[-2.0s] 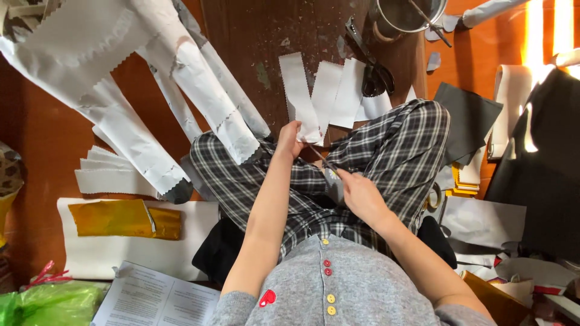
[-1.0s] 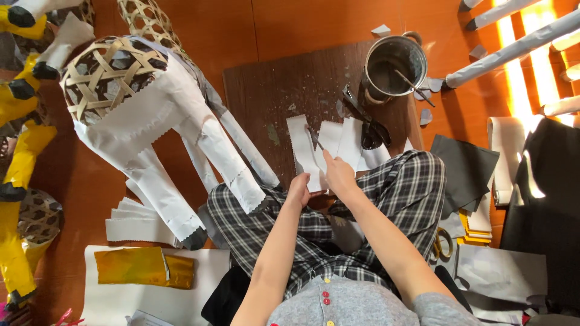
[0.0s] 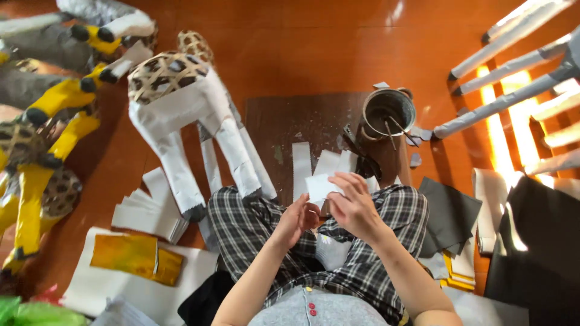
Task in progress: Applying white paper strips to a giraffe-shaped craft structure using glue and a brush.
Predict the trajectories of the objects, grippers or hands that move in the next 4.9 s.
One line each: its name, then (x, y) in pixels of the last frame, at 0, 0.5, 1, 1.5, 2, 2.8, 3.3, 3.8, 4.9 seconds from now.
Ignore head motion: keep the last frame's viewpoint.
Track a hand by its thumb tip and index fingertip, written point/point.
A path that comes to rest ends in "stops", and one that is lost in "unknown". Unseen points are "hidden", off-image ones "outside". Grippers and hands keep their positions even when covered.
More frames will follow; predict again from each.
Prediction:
thin glue brush: (391, 135) (391, 135) (391, 135) (391, 135) (391, 135) (391, 135) (391, 135) (391, 135) (388, 123)
white serrated paper strip: (324, 187) (316, 223) (155, 99) (163, 92) (166, 97) (168, 100) (167, 95) (163, 100) (162, 92)
left hand: (305, 191)/(320, 208) (281, 242)/(280, 241) (94, 142)/(69, 133) (114, 120)/(112, 100) (120, 129)/(117, 104) (128, 127)/(121, 112) (127, 123)/(143, 118) (121, 130)/(124, 109) (150, 222)/(146, 217)
right hand: (329, 198)/(329, 198) (365, 191)/(360, 189) (222, 69)/(222, 68) (215, 71)/(209, 56) (208, 81)/(196, 72) (203, 82)/(215, 72) (209, 83)/(211, 85) (197, 81)/(191, 66) (390, 142)/(390, 142)

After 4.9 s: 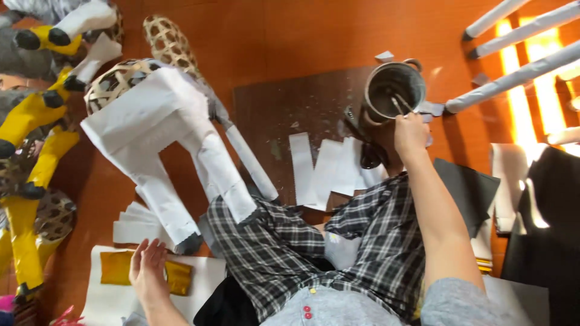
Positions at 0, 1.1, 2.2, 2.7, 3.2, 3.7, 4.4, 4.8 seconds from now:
woven bamboo giraffe with white paper legs: (150, 113) (150, 113) (147, 121) (129, 134) (136, 132) (153, 130) (150, 119) (150, 119)
thin glue brush: (399, 109) (327, 116) (228, 142) (192, 74) (162, 71) (251, 112) (311, 166) (313, 170)
left hand: (151, 248)/(147, 242) (154, 196)/(150, 179) (208, 97)/(199, 94) (224, 186)/(178, 169) (233, 191)/(204, 172) (223, 198)/(211, 182) (307, 191)/(292, 182) (308, 185)/(302, 184)
right hand: (401, 125)/(400, 125) (336, 141)/(337, 135) (258, 155)/(253, 156) (216, 103)/(213, 94) (207, 116)/(195, 104) (269, 145)/(262, 121) (331, 188)/(320, 174) (332, 197)/(325, 181)

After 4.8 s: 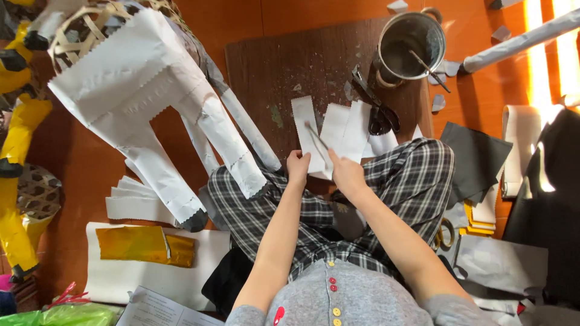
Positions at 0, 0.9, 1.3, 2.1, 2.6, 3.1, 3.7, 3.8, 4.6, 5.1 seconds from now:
thin glue brush: (319, 139) (336, 183) (314, 118) (312, 114) (401, 73) (409, 85) stops
white serrated paper strip: (307, 133) (308, 132) (306, 133) (305, 132) (309, 129) (322, 153) (369, 232) (288, 236) (78, 64) (89, 75)
left hand: (311, 154)/(305, 153) (308, 157)/(306, 158) (311, 157)/(307, 157) (304, 168)/(310, 158) (312, 150)/(313, 146) (318, 147)/(316, 145) (280, 249)/(276, 245) (245, 257)/(247, 257) (21, 101)/(10, 78) (44, 109)/(41, 95)
right hand: (338, 166)/(330, 150) (363, 214)/(353, 198) (334, 144)/(326, 132) (328, 143)/(322, 131) (397, 95)/(398, 84) (328, 153)/(327, 142) (390, 271)/(379, 221) (357, 189)/(354, 175) (146, 2)/outside (151, 25)/(133, 22)

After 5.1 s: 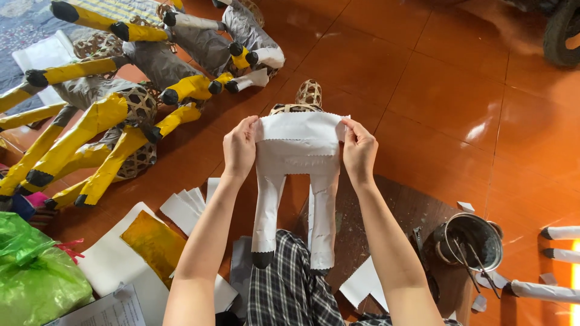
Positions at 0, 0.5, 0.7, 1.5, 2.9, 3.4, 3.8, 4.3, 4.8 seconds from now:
woven bamboo giraffe with white paper legs: (299, 145) (299, 145) (299, 145) (304, 149) (333, 132) (388, 163) (381, 157) (385, 160) (379, 168)
white serrated paper strip: (300, 127) (297, 133) (293, 133) (301, 135) (372, 216) stops
left hand: (253, 124)/(257, 118) (252, 130)/(257, 124) (250, 131)/(256, 125) (258, 147)/(264, 130) (284, 233)/(279, 198) (339, 210)/(336, 192) (356, 213)/(354, 196) (304, 232)/(302, 217) (333, 238)/(329, 226)
right hand: (350, 127)/(342, 120) (342, 138)/(334, 130) (338, 140)/(333, 128) (348, 148)/(344, 130) (339, 252)/(335, 211) (389, 207)/(385, 204) (360, 228)/(366, 216) (359, 237)/(362, 224) (363, 229)/(376, 214)

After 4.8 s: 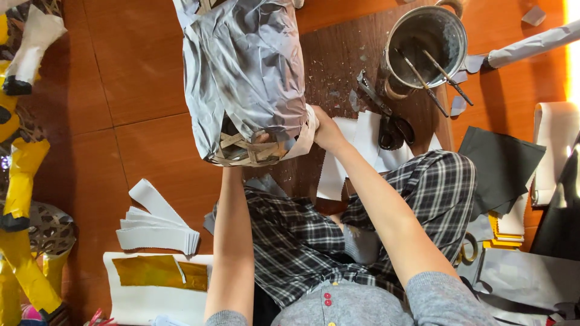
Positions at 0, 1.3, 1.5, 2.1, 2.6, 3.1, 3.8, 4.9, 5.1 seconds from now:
woven bamboo giraffe with white paper legs: (246, 68) (218, 60) stops
thin glue brush: (426, 87) (383, 86) (380, 82) (351, 113) (333, 159) (333, 199) (336, 130) (420, 85) (420, 85)
white serrated paper strip: (333, 170) (318, 150) (316, 149) (316, 147) (319, 145) (322, 146) (328, 143) (326, 149) (327, 158)
left hand: (280, 160)/(269, 149) (319, 167)/(311, 166) (315, 168)/(310, 164) (324, 170)/(316, 157) (324, 167)/(323, 161) (320, 161)/(324, 158) (325, 171)/(320, 166) (314, 164)/(312, 163) (315, 164)/(313, 164)
right hand: (298, 135)/(301, 108) (384, 123)/(390, 110) (384, 118)/(382, 109) (367, 146)/(363, 139) (355, 190)/(348, 176) (355, 234)/(350, 217) (350, 161)/(347, 145) (357, 160)/(355, 161) (340, 176)/(338, 173)

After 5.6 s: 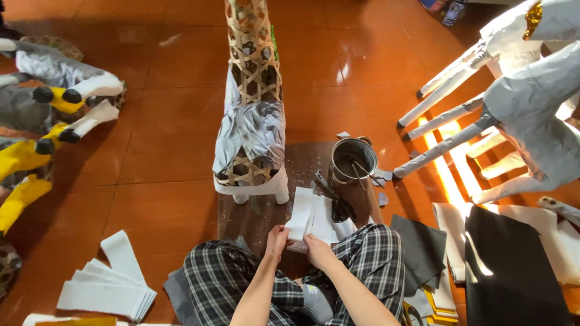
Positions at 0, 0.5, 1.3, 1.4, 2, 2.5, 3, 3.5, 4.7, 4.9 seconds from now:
white serrated paper strip: (299, 216) (301, 219) (296, 257) (302, 258) (317, 283) (313, 270) (309, 273) (281, 257) (256, 193) (257, 191)
left hand: (287, 229)/(291, 230) (292, 223)/(295, 226) (284, 249)/(288, 249) (287, 251)/(290, 252) (168, 200)/(126, 161) (314, 264)/(321, 241) (302, 271)/(298, 268) (259, 264)/(255, 260) (212, 169)/(214, 164) (215, 163)/(223, 153)
right hand: (309, 250)/(301, 240) (307, 242)/(306, 236) (306, 270)/(312, 252) (306, 275)/(301, 267) (325, 257)/(327, 256) (320, 262)/(320, 258) (312, 278)/(312, 265) (302, 263)/(298, 261) (287, 170)/(289, 155) (288, 167)/(292, 149)

